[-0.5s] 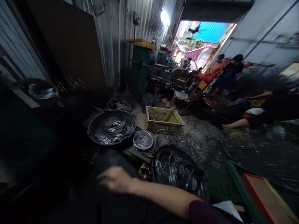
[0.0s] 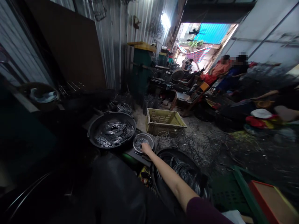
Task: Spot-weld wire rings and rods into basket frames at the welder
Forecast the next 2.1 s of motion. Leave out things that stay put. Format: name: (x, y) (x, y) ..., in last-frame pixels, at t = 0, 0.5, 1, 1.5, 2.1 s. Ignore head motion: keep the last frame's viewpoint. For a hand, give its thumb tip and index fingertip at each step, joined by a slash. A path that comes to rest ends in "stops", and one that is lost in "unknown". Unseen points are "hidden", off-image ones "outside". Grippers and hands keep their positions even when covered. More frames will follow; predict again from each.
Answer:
short wire rod: hidden hidden (4, 221) outside outside
right hand: (139, 148)/(141, 146) (122, 150)/(122, 148) outside/(10, 215) outside/(13, 218) outside

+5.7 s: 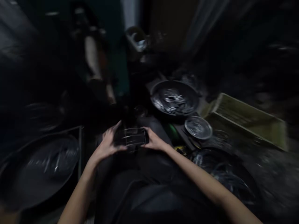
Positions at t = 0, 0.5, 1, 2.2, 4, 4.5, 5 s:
round wire basket frame: (133, 138) (133, 138) (138, 137) (131, 130) hidden hidden (119, 117)
curved wire handle piece: hidden hidden (171, 93) (122, 108) hidden hidden hidden
left hand: (130, 145)/(125, 124) (127, 141)/(125, 126) (144, 132)/(144, 120) (122, 134)/(110, 120) unknown
right hand: (142, 147)/(140, 127) (176, 108)/(177, 106) (170, 90)/(167, 94) (116, 105)/(117, 103) (120, 81)/(121, 84) (186, 102)/(184, 101) (186, 101)/(181, 101)

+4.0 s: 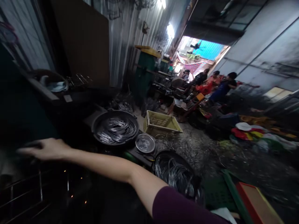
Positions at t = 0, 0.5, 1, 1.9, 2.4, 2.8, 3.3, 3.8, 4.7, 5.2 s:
round wire basket frame: hidden hidden (24, 216) (24, 216) (24, 216) (36, 209) (26, 219) (27, 219) (21, 221) (76, 216)
curved wire handle piece: hidden hidden hidden (73, 150) (67, 151) (6, 167) outside outside (17, 203) hidden
right hand: (18, 149)/(22, 151) (126, 132)/(124, 131) (126, 131)/(123, 132) (97, 168)/(101, 173) (67, 181)/(69, 181) (0, 178)/outside outside outside outside (53, 182)/(66, 172)

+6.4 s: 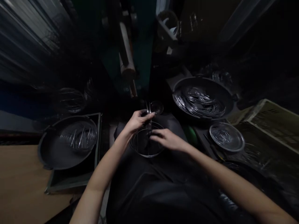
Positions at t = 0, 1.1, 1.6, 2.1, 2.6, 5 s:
round wire basket frame: (148, 138) (144, 129) (136, 109) (133, 108) (135, 105) (184, 133)
left hand: (156, 113)/(153, 116) (141, 136)/(137, 122) (134, 114)/(129, 104) (131, 108)/(122, 97) (130, 106)/(120, 94) unknown
right hand: (151, 132)/(147, 132) (138, 115)/(141, 117) (133, 92)/(137, 92) (131, 87)/(137, 87) (137, 79)/(138, 82) (185, 121)/(175, 111)

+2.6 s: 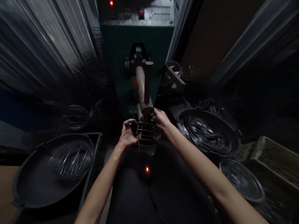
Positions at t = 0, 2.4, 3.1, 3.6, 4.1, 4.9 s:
round wire basket frame: (147, 134) (205, 179) (177, 166) (170, 209) (169, 219) (165, 211)
right hand: (150, 108)/(151, 111) (209, 167)/(195, 152) (180, 169)/(180, 165) (179, 173)/(173, 162) (177, 159)/(167, 146) (165, 141)/(155, 131)

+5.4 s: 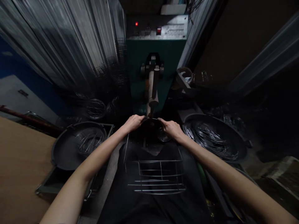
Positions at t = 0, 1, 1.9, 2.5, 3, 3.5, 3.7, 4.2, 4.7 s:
round wire basket frame: (157, 170) (155, 167) (156, 150) (161, 147) (158, 139) (155, 133) (152, 136) (145, 131) (141, 127)
short wire rod: hidden hidden hidden hidden hidden hidden (250, 188) (162, 127) (155, 120)
right hand: (163, 124)/(158, 118) (160, 121)/(159, 120) (169, 125)/(168, 123) (194, 137)/(189, 135) (236, 173)/(236, 170) unknown

